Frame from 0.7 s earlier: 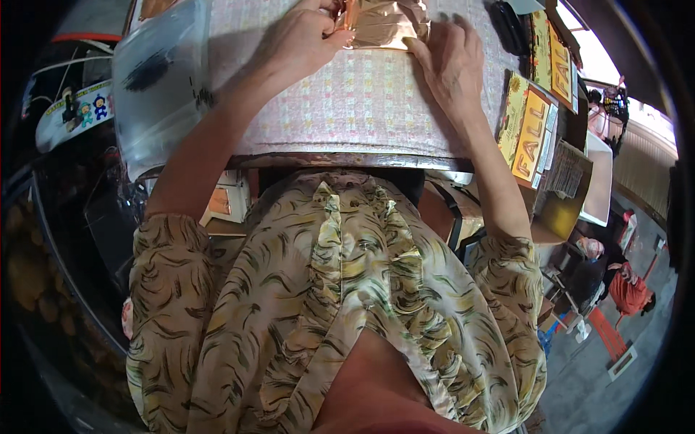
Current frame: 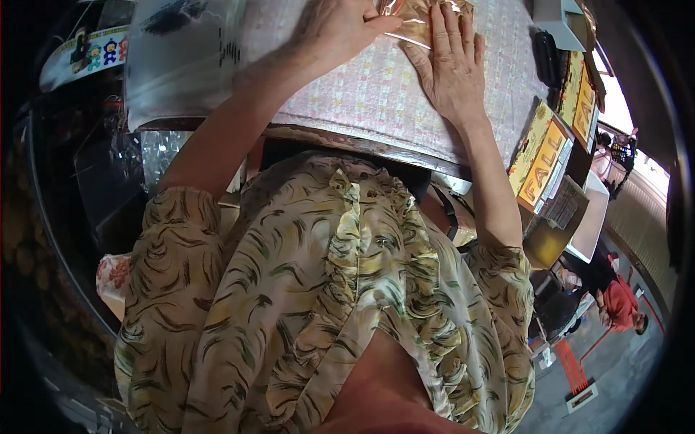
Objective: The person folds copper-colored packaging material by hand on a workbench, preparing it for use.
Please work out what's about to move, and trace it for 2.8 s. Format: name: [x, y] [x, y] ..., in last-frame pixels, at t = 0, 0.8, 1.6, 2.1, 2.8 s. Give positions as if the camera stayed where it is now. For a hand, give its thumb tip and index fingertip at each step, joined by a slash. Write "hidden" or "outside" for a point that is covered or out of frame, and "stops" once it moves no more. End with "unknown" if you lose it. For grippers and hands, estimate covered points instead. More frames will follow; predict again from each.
left hand: [396, 21]/[377, 17] [400, 27]/outside [397, 32]/outside [412, 15]/outside outside

